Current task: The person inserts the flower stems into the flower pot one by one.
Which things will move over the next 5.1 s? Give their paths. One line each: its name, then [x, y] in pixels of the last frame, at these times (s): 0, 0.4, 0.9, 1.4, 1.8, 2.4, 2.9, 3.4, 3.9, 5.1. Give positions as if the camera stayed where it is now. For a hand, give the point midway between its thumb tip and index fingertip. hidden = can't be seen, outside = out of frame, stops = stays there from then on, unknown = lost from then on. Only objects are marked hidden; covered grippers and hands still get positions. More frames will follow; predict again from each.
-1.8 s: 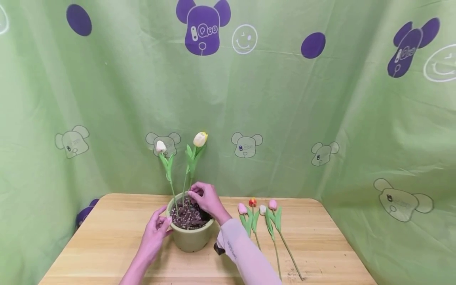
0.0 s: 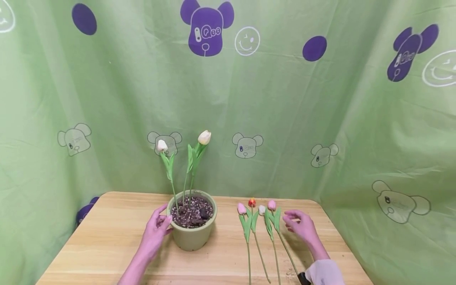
pink tulip: [278, 231] [278, 231] [279, 233] [279, 232] [286, 226] [283, 205] [261, 180] [238, 167] [228, 170] [223, 171]
right hand: [295, 214] [297, 229] [292, 235] [292, 237] [296, 229] [293, 207] [268, 187] [243, 175] [233, 176] [231, 179]

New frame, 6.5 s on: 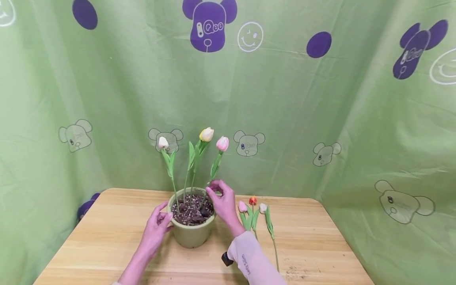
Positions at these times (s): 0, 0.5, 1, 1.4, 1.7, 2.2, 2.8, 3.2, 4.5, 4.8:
right hand: [219, 186] [218, 190] [215, 191] [214, 191] [214, 191] [214, 190] [218, 190] [224, 191] [288, 230] [286, 236]

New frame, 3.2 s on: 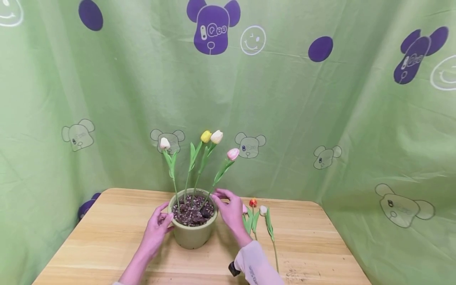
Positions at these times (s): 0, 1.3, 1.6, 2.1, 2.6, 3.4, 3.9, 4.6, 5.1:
white tulip: [272, 238] [272, 238] [273, 240] [272, 239] [273, 240] [275, 232] [272, 226] [265, 214] [257, 198]
right hand: [225, 192] [288, 232] [286, 238] [284, 240] [284, 241] [287, 232] [284, 226] [275, 215] [265, 201]

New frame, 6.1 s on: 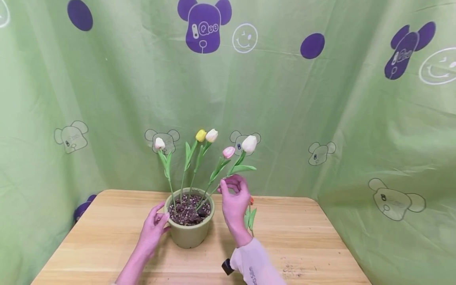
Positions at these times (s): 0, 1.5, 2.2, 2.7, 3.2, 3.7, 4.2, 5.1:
white tulip: [228, 176] [207, 182] [202, 184] [199, 183] [197, 183] [193, 184] stops
right hand: [236, 178] [210, 188] [205, 192] [203, 194] [201, 194] [198, 197] stops

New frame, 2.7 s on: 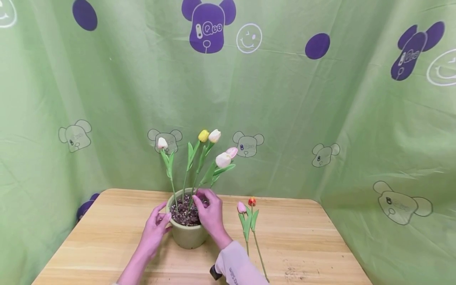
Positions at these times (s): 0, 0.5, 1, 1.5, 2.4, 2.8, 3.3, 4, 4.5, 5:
white tulip: [202, 184] [199, 184] [195, 184] [193, 185] [192, 184] [197, 184] [206, 185] stops
right hand: [205, 194] [203, 195] [200, 197] [199, 198] [198, 199] [200, 197] [204, 199] [233, 201] [272, 215] [268, 238]

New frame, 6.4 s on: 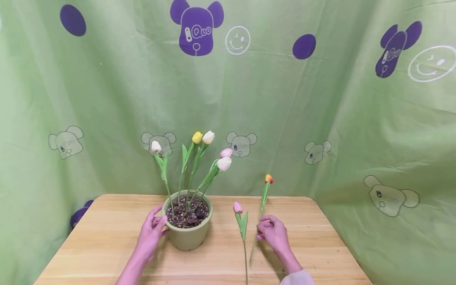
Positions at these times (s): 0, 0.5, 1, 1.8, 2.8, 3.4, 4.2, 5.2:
red and yellow tulip: [261, 215] [259, 204] [250, 195] [216, 189] [196, 192] [189, 192] [175, 188] [161, 191]
right hand: [270, 222] [265, 214] [252, 206] [221, 199] [201, 202] [195, 205] [186, 206] [179, 207]

